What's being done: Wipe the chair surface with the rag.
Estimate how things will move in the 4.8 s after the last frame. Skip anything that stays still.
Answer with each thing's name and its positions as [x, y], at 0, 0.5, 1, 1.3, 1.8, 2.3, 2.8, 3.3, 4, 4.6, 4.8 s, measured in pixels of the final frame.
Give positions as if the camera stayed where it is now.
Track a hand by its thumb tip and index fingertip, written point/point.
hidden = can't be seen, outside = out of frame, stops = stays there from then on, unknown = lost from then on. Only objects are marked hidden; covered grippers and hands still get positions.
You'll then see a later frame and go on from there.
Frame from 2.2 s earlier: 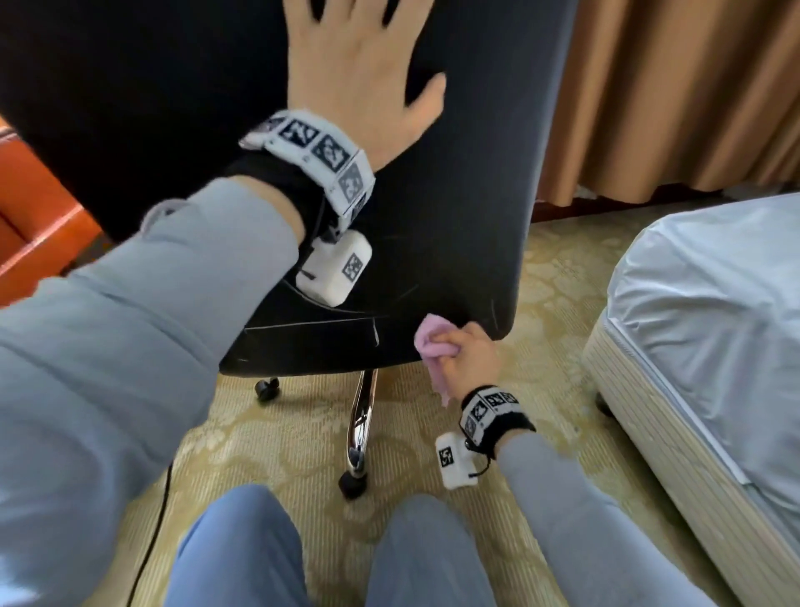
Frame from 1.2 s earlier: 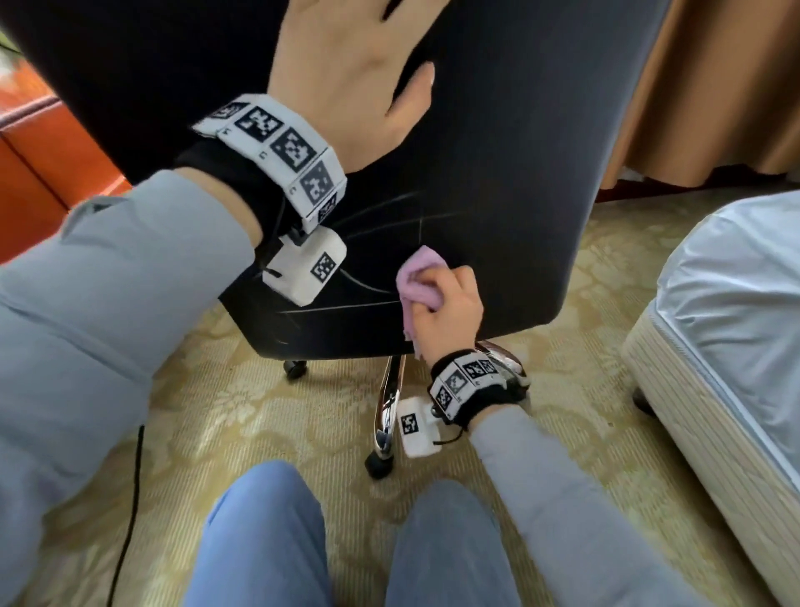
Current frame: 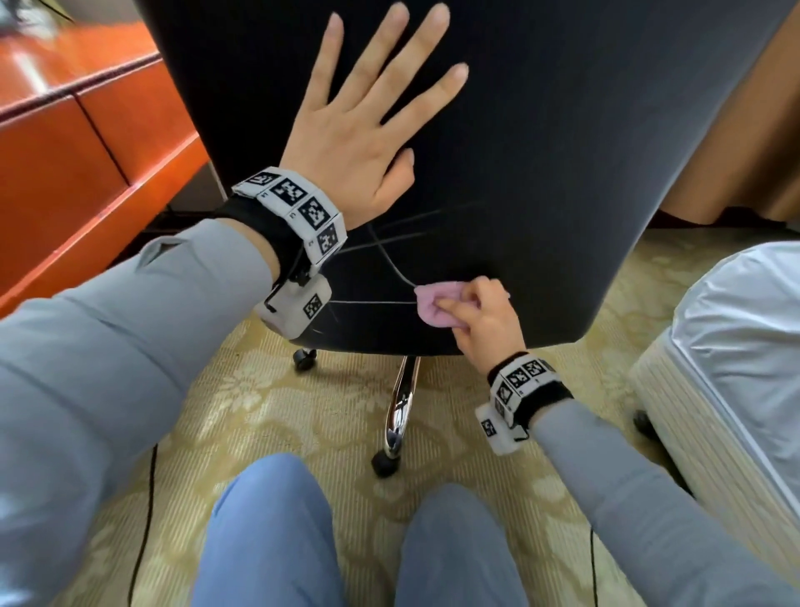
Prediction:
pink and grey rag: [439, 303] [456, 346] [451, 325] [422, 165] [382, 193] [377, 263] [356, 295] [351, 227] [345, 266] [309, 223] [325, 255]
black leather swivel chair: [450, 156] [454, 168] [454, 185] [460, 171] [439, 148] [426, 150] [409, 150] [409, 150] [401, 152] [397, 170] [394, 175]
left hand: [403, 141]/[454, 62] [413, 150]/[453, 67] [421, 157]/[450, 67] [403, 160]/[437, 72] [296, 145]/[340, 52] [296, 141]/[340, 50] [294, 217]/[309, 137] [387, 302]/[359, 234] [379, 319]/[344, 264] [351, 286]/[310, 231] [356, 309]/[322, 253]
right hand: [457, 319]/[441, 301] [472, 365]/[457, 349] [468, 333]/[454, 321] [429, 193]/[421, 181] [402, 214]/[389, 204] [394, 279]/[383, 273] [374, 315]/[359, 298] [362, 264]/[343, 207] [411, 171]/[390, 104] [415, 167]/[401, 102] [425, 166]/[408, 96]

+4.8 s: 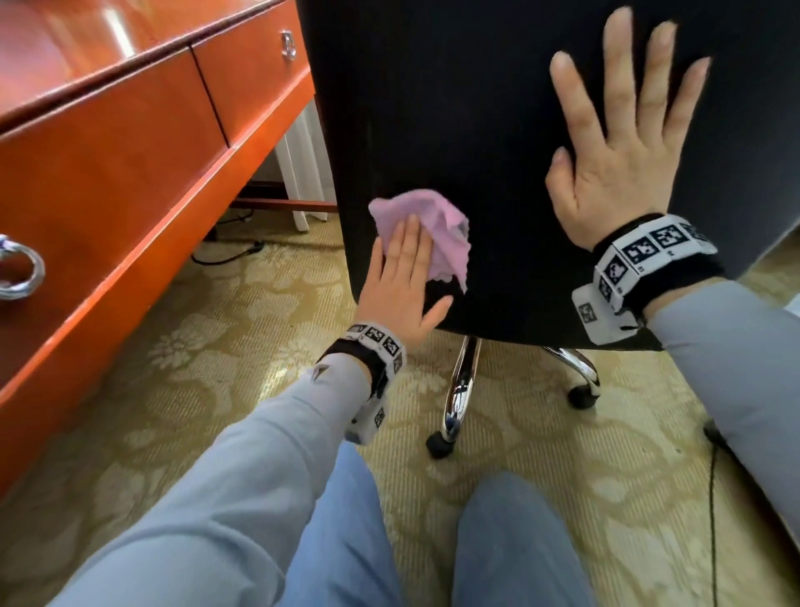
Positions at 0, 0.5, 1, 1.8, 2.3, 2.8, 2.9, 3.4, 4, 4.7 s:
pink and grey rag: [422, 230] [413, 211] [397, 286] [506, 289] [407, 310] [410, 267] [414, 268] [375, 210] [462, 160] [497, 124]
black leather swivel chair: [538, 144] [548, 143] [599, 64] [615, 52] [602, 59] [585, 71] [590, 65] [612, 39] [626, 30] [639, 9]
left hand: [450, 289]/[419, 229] [449, 277]/[410, 213] [431, 334]/[398, 284] [478, 335]/[490, 277] [447, 357]/[408, 313] [465, 304]/[416, 268] [465, 306]/[428, 273] [430, 255]/[398, 227] [473, 240]/[464, 168] [504, 204]/[497, 114]
right hand: [571, 135]/[575, 51] [549, 153]/[577, 53] [540, 165]/[557, 64] [562, 168]/[585, 62] [554, 168]/[577, 65] [539, 165]/[562, 62] [538, 167]/[561, 63] [538, 171]/[559, 63] [555, 175]/[567, 71] [569, 167]/[596, 61]

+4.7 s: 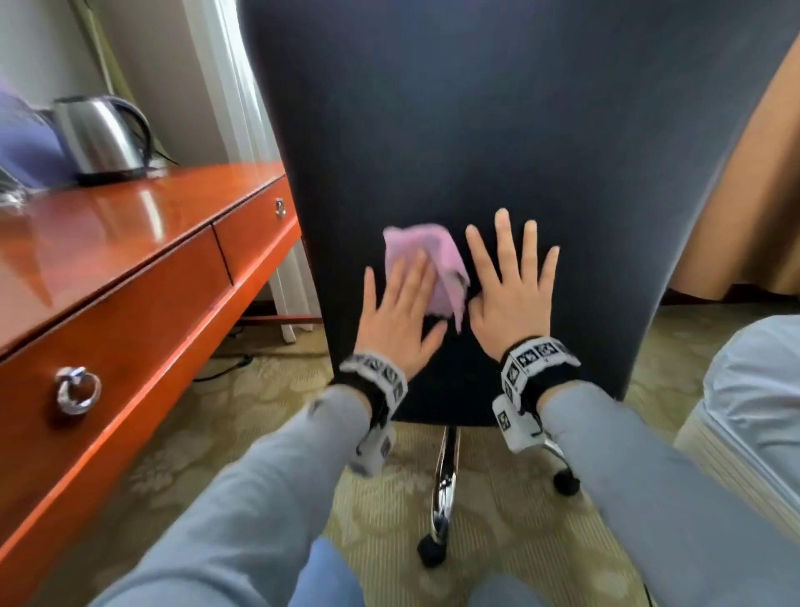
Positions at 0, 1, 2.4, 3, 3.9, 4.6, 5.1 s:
pink and grey rag: [428, 267] [361, 217] outside outside outside outside [457, 80]
black leather swivel chair: [494, 207] [494, 200] [507, 68] outside outside outside [445, 63]
left hand: [441, 318]/[426, 261] [399, 258]/[375, 219] outside outside outside outside [375, 16]/[311, 20]
right hand: [478, 291]/[478, 232] [452, 163]/[445, 77] outside outside outside outside/[701, 7] [488, 77]/[444, 84]

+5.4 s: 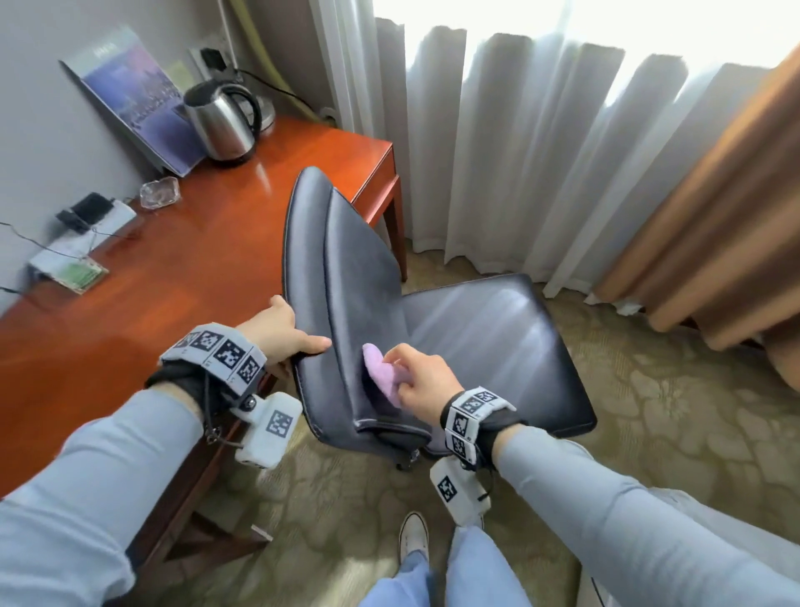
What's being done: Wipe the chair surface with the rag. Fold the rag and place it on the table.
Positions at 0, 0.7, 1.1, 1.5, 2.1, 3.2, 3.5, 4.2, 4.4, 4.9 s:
pink and grey rag: [382, 372] [325, 236] [350, 194] [376, 169] [423, 142] [558, 133] [523, 122] [302, 215] [251, 279] [161, 354]
black leather swivel chair: [406, 338] [411, 317] [425, 298] [433, 291] [452, 291] [492, 296] [479, 302] stops
left hand: [332, 344]/[288, 319] [302, 269]/[271, 226] [321, 211]/[302, 198] [332, 207]/[323, 157] [385, 211]/[369, 174] [472, 163]/[470, 120] [515, 149]/[491, 119] [321, 209]/[297, 206] [220, 295]/[226, 279] [75, 397]/[91, 391]
right hand: [401, 384]/[385, 368] [323, 236]/[277, 209] [344, 193]/[319, 162] [372, 167]/[351, 133] [420, 140]/[401, 103] [559, 127]/[557, 90] [535, 105]/[521, 101] [283, 197]/[310, 217] [251, 264]/[253, 267] [185, 308]/[193, 307]

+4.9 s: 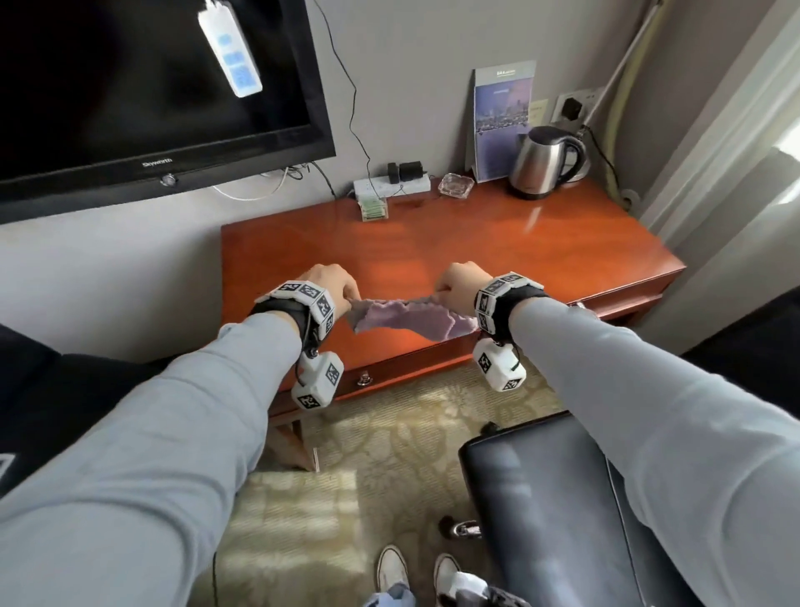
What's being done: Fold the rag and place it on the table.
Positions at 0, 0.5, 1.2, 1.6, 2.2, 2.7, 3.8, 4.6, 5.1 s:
pink and grey rag: [410, 318] [380, 305] [364, 310] [351, 326] [329, 302] [328, 303] [328, 281] [329, 301] [325, 310]
left hand: [350, 305]/[359, 308] [323, 300]/[330, 300] [354, 337]/[314, 301] [332, 321]/[305, 317] [295, 304]/[283, 298] [335, 334]/[322, 321] [290, 288]/[283, 286] [288, 295]/[284, 304] [269, 308]/[262, 302]
right hand: [445, 297]/[456, 305] [434, 290]/[425, 285] [400, 302]/[394, 291] [374, 338]/[378, 294] [353, 283]/[348, 276] [350, 317]/[349, 309] [353, 251]/[353, 251] [332, 309]/[325, 305] [347, 320]/[353, 321]

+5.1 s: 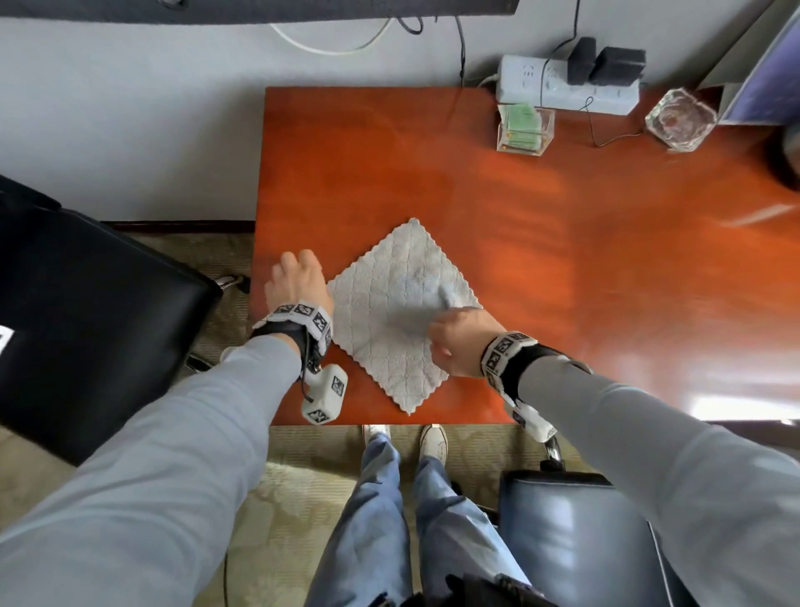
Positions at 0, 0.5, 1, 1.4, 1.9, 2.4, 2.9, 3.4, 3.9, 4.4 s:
pink and grey rag: [402, 315] [406, 316] [400, 327] [406, 340] [401, 318] [397, 322] [360, 287] [289, 231] [284, 208] [287, 214]
left hand: [319, 284]/[312, 270] [368, 365]/[387, 279] [400, 424]/[411, 396] [340, 351]/[352, 356] [331, 300]/[334, 287] [407, 365]/[391, 318] [363, 341]/[346, 306] [316, 298]/[307, 259] [305, 278]/[297, 239] [339, 263]/[334, 239]
right hand: [434, 350]/[442, 348] [469, 332]/[469, 330] [481, 372]/[459, 353] [440, 317]/[442, 317] [451, 283]/[438, 270] [424, 343]/[409, 300] [396, 315]/[376, 288] [315, 255]/[287, 222] [307, 238]/[280, 200] [394, 233]/[387, 230]

